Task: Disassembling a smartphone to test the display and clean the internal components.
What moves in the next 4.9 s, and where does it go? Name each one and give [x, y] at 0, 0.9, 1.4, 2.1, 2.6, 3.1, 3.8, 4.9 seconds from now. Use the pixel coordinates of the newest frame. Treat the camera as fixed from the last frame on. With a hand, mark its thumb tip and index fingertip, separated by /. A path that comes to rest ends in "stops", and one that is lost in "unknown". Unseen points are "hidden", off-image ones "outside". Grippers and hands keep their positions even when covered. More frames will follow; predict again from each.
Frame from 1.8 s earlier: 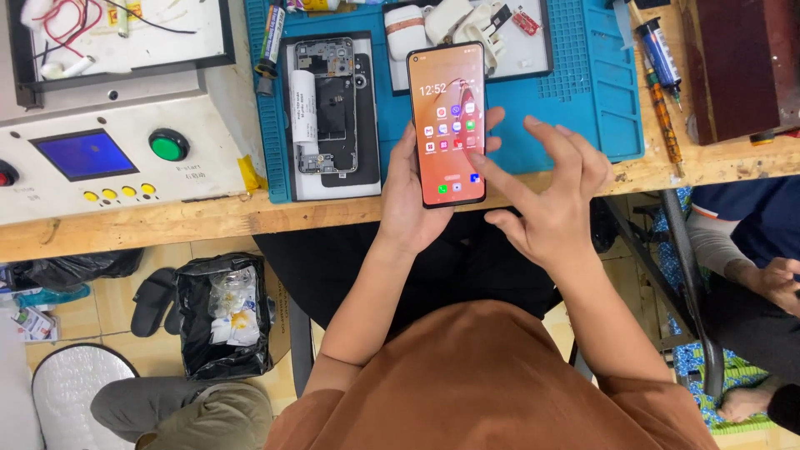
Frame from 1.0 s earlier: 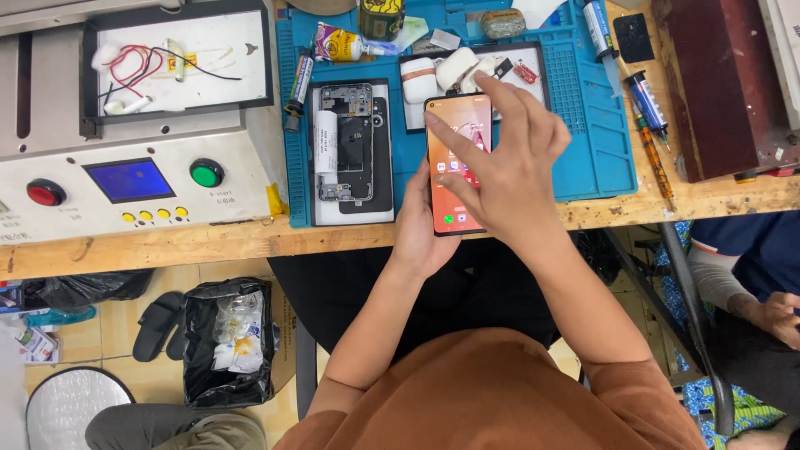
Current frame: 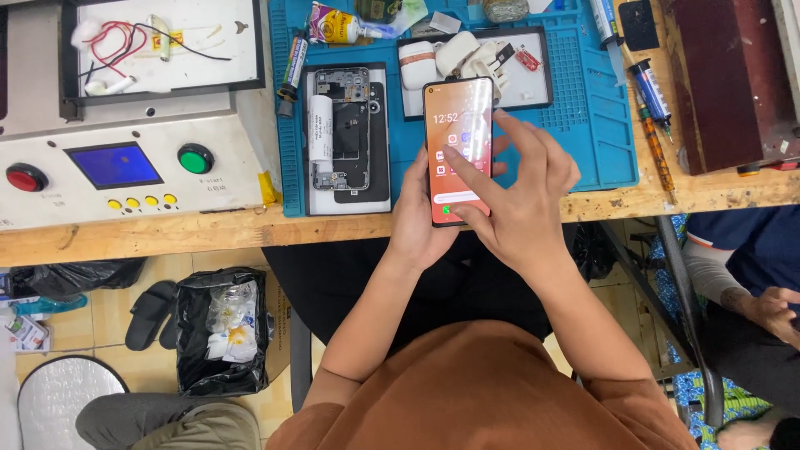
right hand: [454, 191]/[450, 146] [481, 246]/[474, 195] [471, 262]/[461, 215] [481, 259]/[474, 209] [486, 257]/[476, 207] [488, 257]/[479, 209] [489, 266]/[479, 226] [481, 262]/[467, 234]

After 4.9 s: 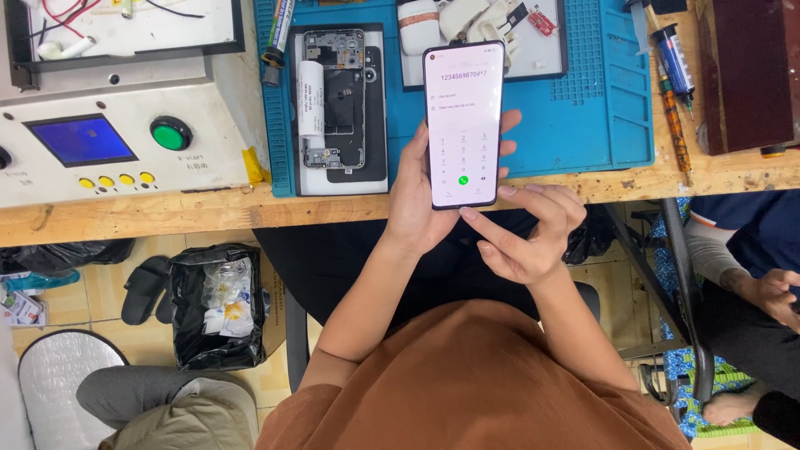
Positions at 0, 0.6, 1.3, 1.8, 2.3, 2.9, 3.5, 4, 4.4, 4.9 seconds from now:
smartphone body with exposed battery: [464, 125] [464, 124] [463, 126] [465, 124] [465, 126] [461, 123] [510, 64] [455, 78] [455, 99] [457, 111]
phone display panel: [464, 125] [464, 124] [463, 126] [465, 124] [465, 126] [461, 123] [510, 64] hidden hidden hidden
left hand: [425, 124]/[468, 89] [425, 125]/[467, 91] [425, 122]/[467, 91] [427, 123]/[469, 91] [426, 124]/[469, 91] [415, 120]/[475, 100] [457, 57]/[478, 16] [447, 87]/[467, 45] [421, 91]/[478, 49] [424, 108]/[478, 85]
right hand: [480, 245]/[467, 215] [482, 242]/[469, 212] [481, 240]/[468, 210] [480, 238]/[466, 209] [475, 232]/[463, 205] [535, 208]/[520, 176] [538, 115]/[537, 95] [474, 132]/[485, 98] [485, 141]/[489, 116] [497, 72]/[503, 65]

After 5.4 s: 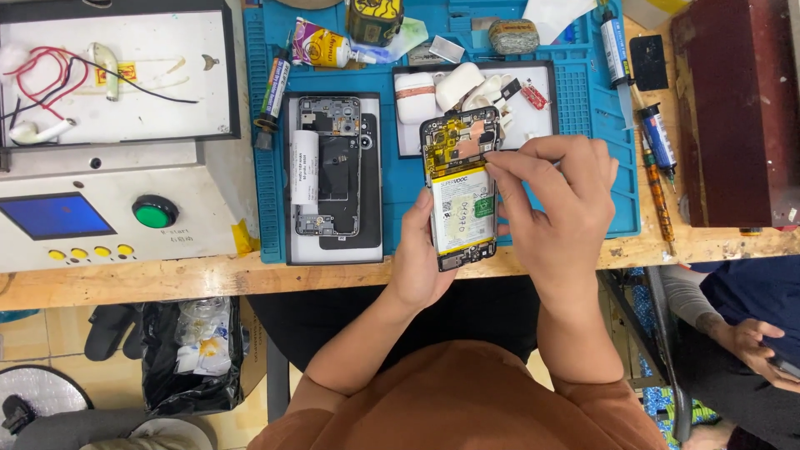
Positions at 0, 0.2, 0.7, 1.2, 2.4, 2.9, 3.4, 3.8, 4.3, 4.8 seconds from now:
smartphone body with exposed battery: [462, 189] [467, 191] [460, 185] [455, 181] [476, 185] [481, 186] [448, 172] stops
left hand: [427, 189]/[480, 171] [431, 190]/[486, 175] [426, 177]/[493, 157] [422, 179]/[486, 151] [444, 176]/[484, 168] [448, 178]/[495, 166] [415, 174]/[472, 139] [425, 181]/[473, 145] [420, 184]/[471, 142] [432, 192]/[454, 141]
right hand: [496, 157]/[493, 154] [503, 159]/[511, 154] [542, 186]/[551, 184] [504, 248]/[513, 244] [504, 257]/[504, 256] [496, 251]/[505, 252] [481, 265]/[510, 226] [445, 241]/[484, 200] [449, 240]/[497, 216] [453, 244]/[506, 222]

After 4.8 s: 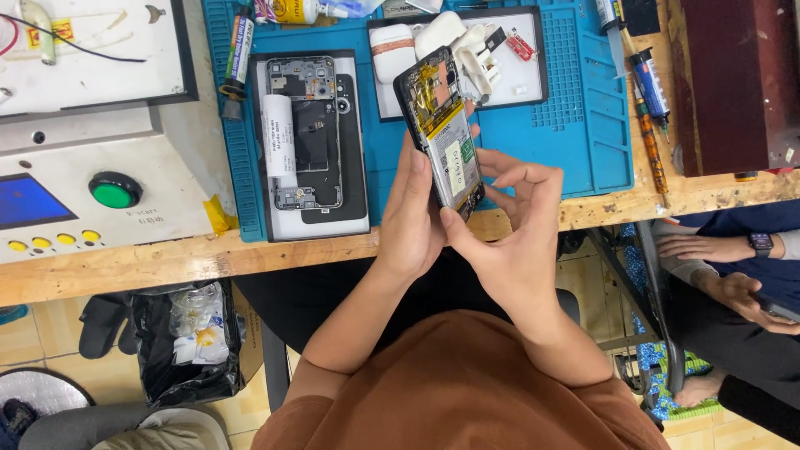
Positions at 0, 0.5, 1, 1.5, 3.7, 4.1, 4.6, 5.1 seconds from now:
smartphone body with exposed battery: [441, 135] [454, 144] [442, 144] [442, 142] [455, 144] [425, 160] [422, 194] [436, 189]
left hand: [419, 156]/[441, 102] [449, 185]/[423, 108] [454, 181]/[405, 113] [452, 181]/[405, 112] [484, 184]/[437, 105] [433, 196]/[405, 106] [418, 242]/[412, 141] [435, 242]/[433, 141]
right hand: [446, 212]/[500, 184] [476, 221]/[521, 179] [473, 217]/[511, 181] [478, 216]/[510, 173] unknown

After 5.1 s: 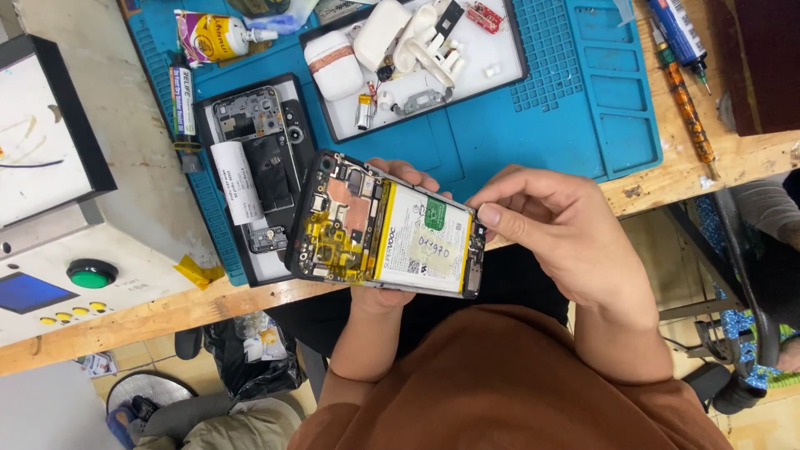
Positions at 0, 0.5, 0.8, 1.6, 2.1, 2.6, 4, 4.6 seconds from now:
smartphone body with exposed battery: [388, 228] [399, 198] [403, 174] [549, 119] [571, 149] [586, 165] [634, 179] [722, 190]
phone display panel: hidden hidden [375, 172] [369, 188] [376, 227] [336, 224] [441, 102] outside
left hand: [390, 290]/[381, 170] [399, 246]/[383, 131] [424, 216]/[391, 133] [300, 207]/[387, 141] [351, 247]/[379, 193] [320, 249]/[275, 171] [496, 127]/[382, 15] outside
right hand: [482, 215]/[473, 205] [484, 216]/[473, 183] [438, 255]/[439, 157] [611, 183]/[534, 125] [628, 190]/[575, 144] [636, 204]/[591, 154] [699, 226]/[601, 182] [793, 247]/[675, 183]

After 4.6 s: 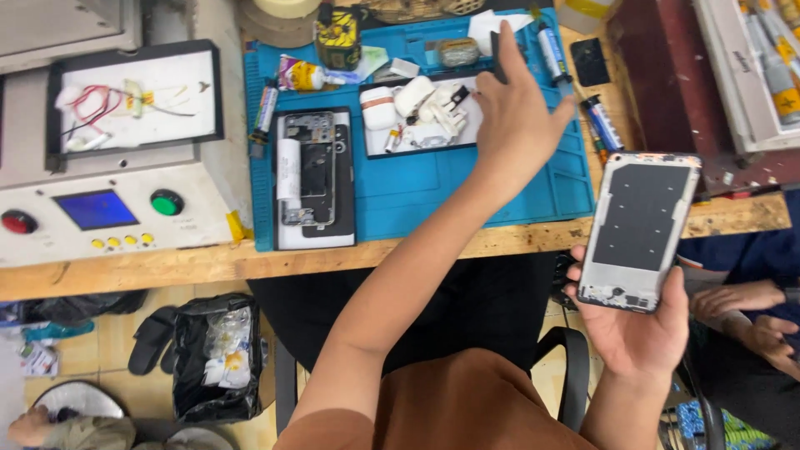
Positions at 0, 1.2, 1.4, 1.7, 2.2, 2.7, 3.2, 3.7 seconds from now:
smartphone body with exposed battery: [638, 233] [529, 240] [494, 245] [459, 249] [451, 257] [442, 224] [356, 241] [345, 299]
phone display panel: [499, 63] [513, 105] stops
left hand: [574, 93]/[504, 22] [451, 201]/[427, 131] [448, 271]/[417, 191] [429, 276]/[400, 207] [415, 277]/[378, 218] [377, 264]/[382, 201] [341, 260]/[355, 238] [326, 310]/[347, 287]
right hand: [679, 272]/[610, 228] [577, 272]/[506, 246] [545, 268]/[475, 257] [516, 273]/[454, 258] [512, 285]/[450, 265] [444, 285]/[446, 240] [406, 245]/[415, 205] [341, 165]/[340, 160]

